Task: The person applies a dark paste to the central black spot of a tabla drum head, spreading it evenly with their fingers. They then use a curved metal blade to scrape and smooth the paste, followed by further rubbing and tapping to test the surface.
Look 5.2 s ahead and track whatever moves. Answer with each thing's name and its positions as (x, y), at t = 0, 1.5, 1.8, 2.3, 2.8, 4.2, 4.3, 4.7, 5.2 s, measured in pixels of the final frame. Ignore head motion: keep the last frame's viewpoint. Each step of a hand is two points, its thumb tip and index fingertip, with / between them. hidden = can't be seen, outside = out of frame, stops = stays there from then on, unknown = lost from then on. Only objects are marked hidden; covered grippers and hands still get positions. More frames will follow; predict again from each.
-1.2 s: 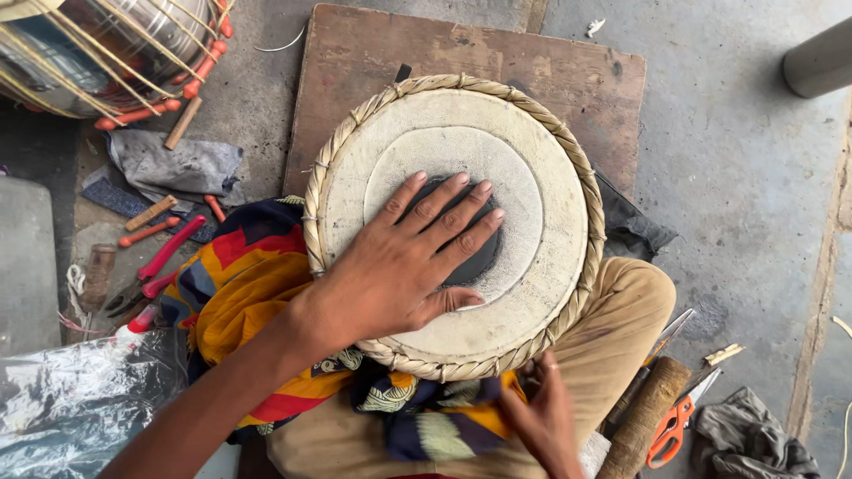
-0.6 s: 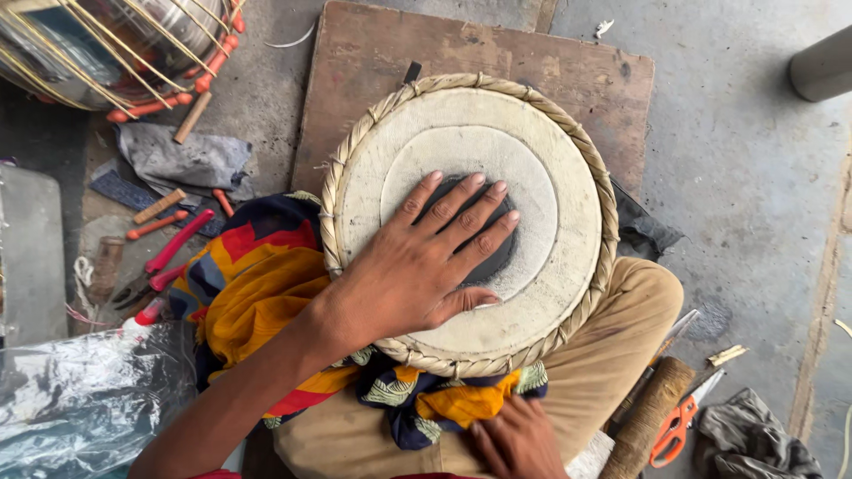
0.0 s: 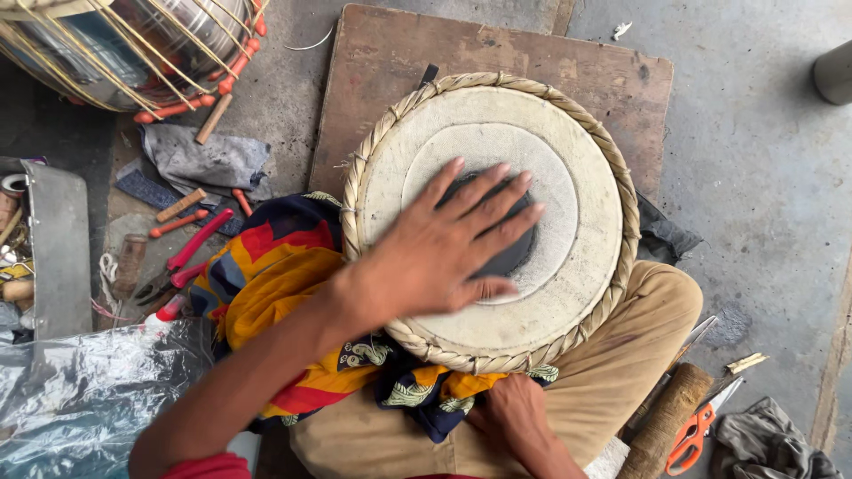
left hand: (514, 288)/(535, 202) (487, 306)/(485, 212) (488, 308)/(485, 212) (489, 309)/(485, 211) (490, 307)/(488, 210) (495, 317)/(492, 221) (492, 315)/(491, 223) (499, 316)/(504, 221) (468, 427)/(475, 407)
right hand: (471, 404)/(474, 371) (484, 411)/(465, 388) (481, 411)/(461, 387) (465, 401)/(444, 377) (461, 402)/(440, 378) (465, 414)/(444, 388) (468, 413)/(447, 387) (550, 431)/(546, 403) (678, 361)/(639, 365)

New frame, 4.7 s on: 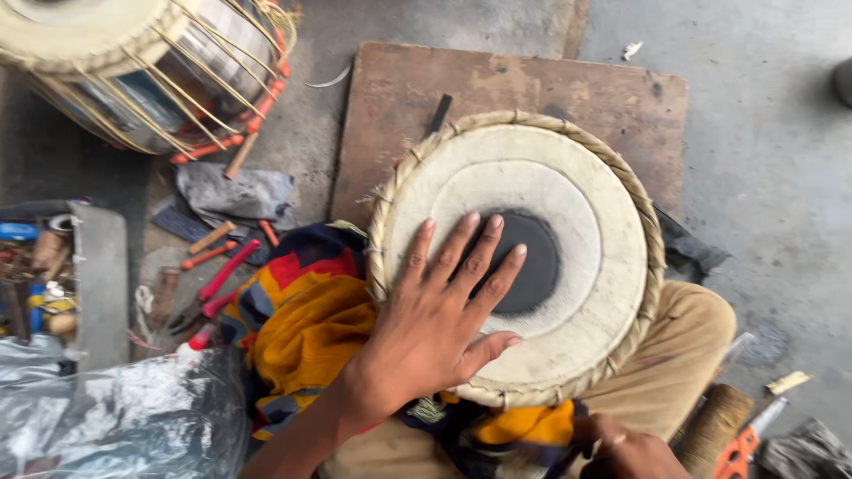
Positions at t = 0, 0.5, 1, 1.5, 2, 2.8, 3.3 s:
yellow, red and navy patterned cloth: (313, 330) (323, 337) (328, 343) (328, 344) (333, 352) (343, 356) (343, 356)
smooth dark polishing stone: hidden (645, 427) (635, 432) (619, 395) (533, 349) (497, 264) hidden
tabla drum with black center spot: (516, 258) (517, 258) (517, 258) (517, 258) (517, 258) (535, 258) (527, 264)
left hand: (525, 345)/(526, 249) (497, 458)/(504, 436) (462, 451)/(477, 410) (443, 422)/(428, 384) (455, 470)/(443, 425) (532, 159)/(505, 103) (527, 155)/(496, 109)
right hand: (583, 459)/(577, 429) (715, 384)/(673, 389) (721, 395)/(679, 402) (686, 428)/(665, 394) (505, 354)/(516, 310) (489, 308)/(494, 257) (548, 211)/(547, 191)

